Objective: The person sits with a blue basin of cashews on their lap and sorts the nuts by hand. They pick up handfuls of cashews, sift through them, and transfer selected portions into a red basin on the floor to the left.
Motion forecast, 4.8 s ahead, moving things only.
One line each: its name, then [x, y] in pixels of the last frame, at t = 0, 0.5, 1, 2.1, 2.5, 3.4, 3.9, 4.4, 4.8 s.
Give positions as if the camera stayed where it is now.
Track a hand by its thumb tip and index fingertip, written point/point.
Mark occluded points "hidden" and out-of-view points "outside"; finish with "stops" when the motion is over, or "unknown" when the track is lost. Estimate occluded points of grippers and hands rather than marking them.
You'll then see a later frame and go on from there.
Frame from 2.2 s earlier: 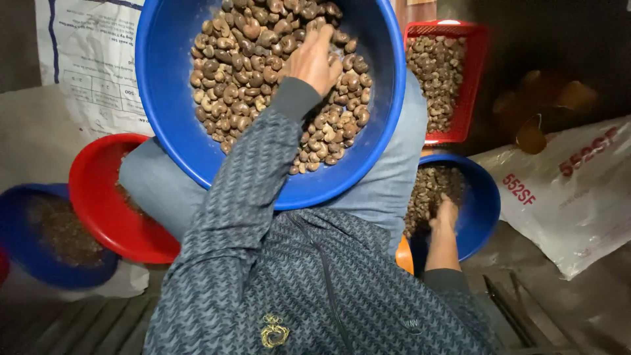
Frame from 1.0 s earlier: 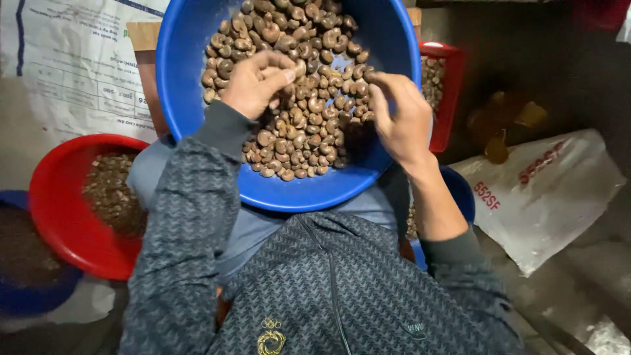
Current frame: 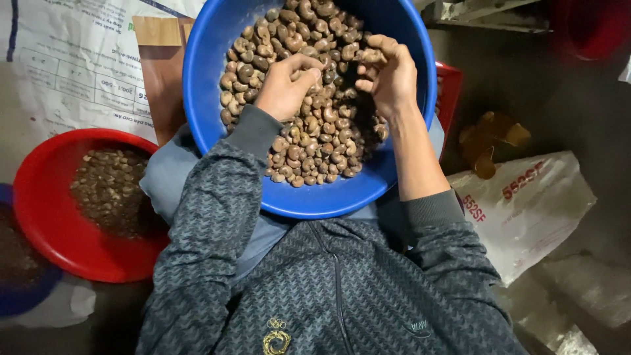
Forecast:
handful of cashews: [371, 59] hidden hidden [398, 63] [390, 61] [375, 58] hidden hidden hidden
left hand: [315, 75]/[322, 68] [318, 78]/[321, 73] [317, 81]/[319, 81] [327, 101]/[329, 95] [328, 108]/[328, 97] [316, 93]/[323, 62] [310, 94]/[320, 65] [315, 116]/[338, 91] [316, 91]/[320, 86]
right hand: [389, 43]/[372, 38] [362, 76]/[367, 65] [359, 71]/[344, 38] [411, 47]/[409, 37] [338, 63]/[351, 61] [381, 22]/[377, 36] [333, 45]/[336, 50] [388, 30]/[383, 50] [355, 94]/[347, 71]

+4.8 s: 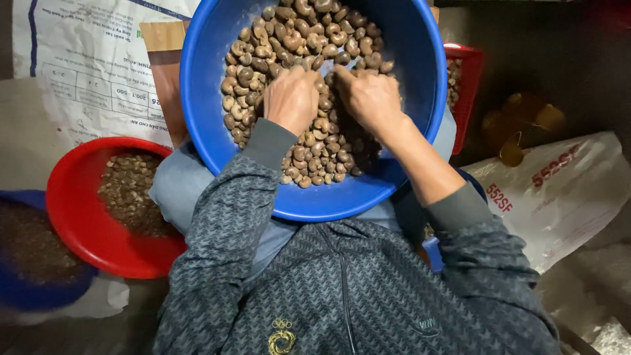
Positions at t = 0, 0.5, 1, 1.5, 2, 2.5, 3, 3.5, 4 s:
left hand: [309, 85]/[314, 79] [335, 117]/[339, 110] [304, 66]/[307, 65] [308, 58]/[309, 48] [260, 52]/[269, 35] [283, 75]/[279, 55] [254, 41]/[256, 42] [263, 38]/[263, 25] [281, 42]/[274, 21]
right hand: [352, 84]/[341, 61] [360, 58]/[360, 26] [367, 93]/[375, 87] [370, 54]/[374, 48] [333, 55]/[332, 39] [363, 56]/[351, 48] [326, 41]/[320, 40] [329, 64]/[324, 47] [315, 36]/outside

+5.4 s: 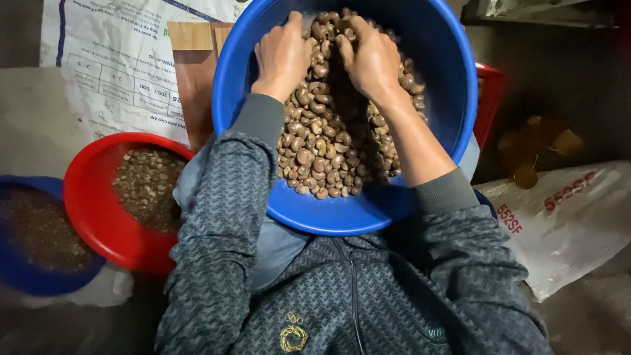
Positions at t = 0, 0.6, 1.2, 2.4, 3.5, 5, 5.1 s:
handful of cashews: hidden hidden [376, 50] hidden [389, 100] hidden hidden
handful of cashews: hidden hidden hidden [282, 54] hidden [272, 75] [265, 84]
left hand: [305, 40]/[295, 15] [307, 38]/[300, 16] [310, 33]/[300, 21] [280, 13]/[294, 17] [302, 29]/[299, 16] [261, 37]/[290, 50] [257, 49]/[279, 61]
right hand: [345, 42]/[350, 24] [340, 40]/[335, 27] [391, 7]/[376, 30] [344, 68]/[344, 54] [383, 72]/[375, 70] [352, 24]/[358, 12] [341, 27]/[348, 0]

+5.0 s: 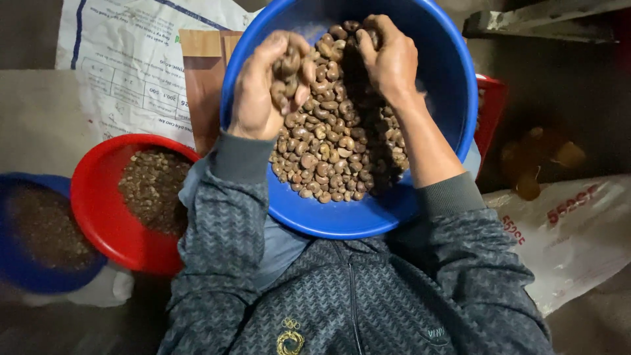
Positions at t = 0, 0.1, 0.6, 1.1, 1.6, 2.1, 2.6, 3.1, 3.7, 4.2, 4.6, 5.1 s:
handful of cashews: hidden hidden hidden [351, 108] [358, 149] [358, 158] [391, 167] [538, 199] [466, 240] hidden hidden hidden
handful of cashews: [286, 77] [278, 86] [275, 70] hidden hidden hidden hidden hidden hidden hidden hidden hidden
left hand: [278, 41]/[304, 55] [273, 53]/[293, 65] [295, 61]/[301, 64] [351, 81]/[346, 85] [357, 126]/[355, 116] [361, 163]/[359, 146] [304, 171]/[303, 161] [308, 175]/[307, 168] [322, 171]/[322, 165] [331, 179]/[332, 171] [301, 100]/[302, 88] [297, 83]/[310, 66]
right hand: [362, 35]/[368, 24] [351, 38]/[358, 13] [353, 44]/[361, 30] [357, 79]/[355, 83] [366, 107]/[345, 121] [370, 122]/[354, 135] [413, 134]/[397, 144] [585, 187]/[565, 176] [484, 232]/[474, 229] [464, 229]/[476, 238] [514, 163]/[540, 147] [329, 138]/[346, 97]

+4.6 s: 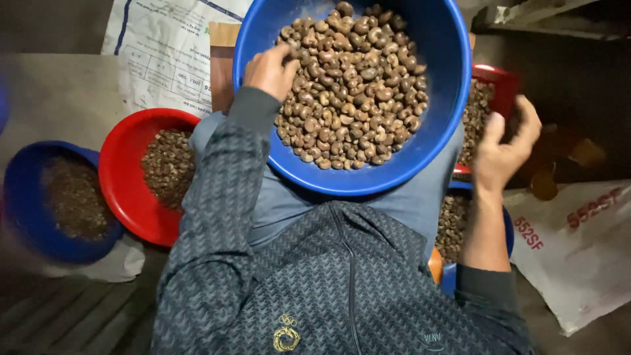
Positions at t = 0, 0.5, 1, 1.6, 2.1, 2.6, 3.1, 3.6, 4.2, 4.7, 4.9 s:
left hand: [291, 63]/[293, 52] [291, 52]/[303, 35] [295, 47]/[300, 36] [306, 54]/[304, 53] [286, 46]/[293, 44] [275, 44]/[277, 43] [263, 41]/[277, 49] [276, 67]/[279, 57] [288, 53]/[283, 57] [224, 20]/[238, 18] [239, 11]/[252, 14]
right hand: [497, 119]/[521, 100] [319, 102]/[337, 64] [348, 77]/[345, 65] [361, 49]/[362, 49] [298, 86]/[304, 62] [324, 88]/[336, 51] [308, 75]/[312, 40] [322, 77]/[337, 35] [322, 83]/[331, 52] [296, 55]/[278, 32] [300, 46]/[290, 38]

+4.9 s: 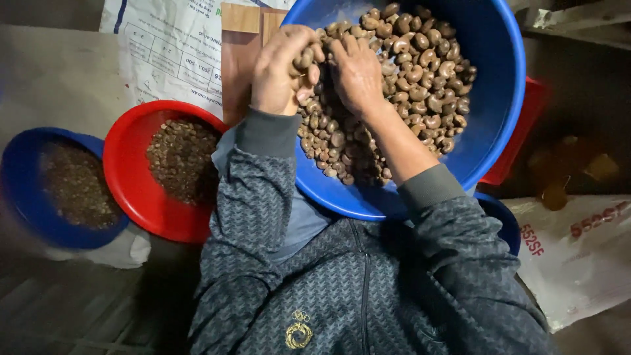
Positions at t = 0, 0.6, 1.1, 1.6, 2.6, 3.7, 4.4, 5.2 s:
handful of cashews: [304, 65] hidden hidden hidden [295, 81] hidden hidden hidden
handful of cashews: hidden [427, 70] [415, 94] hidden hidden hidden [439, 86] hidden
left hand: [302, 36]/[313, 38] [324, 54]/[319, 36] [331, 46]/[324, 34] [341, 35]/[337, 46] [296, 59]/[305, 52] [319, 59]/[328, 53] [303, 82]/[301, 86] [319, 88]/[321, 79]
right hand: [346, 56]/[336, 47] [446, 65]/[431, 41] [420, 67]/[417, 68] [402, 68]/[389, 53] [331, 67]/[334, 66] [349, 71]/[339, 58] [458, 66]/[442, 59] [384, 89]/[379, 90]

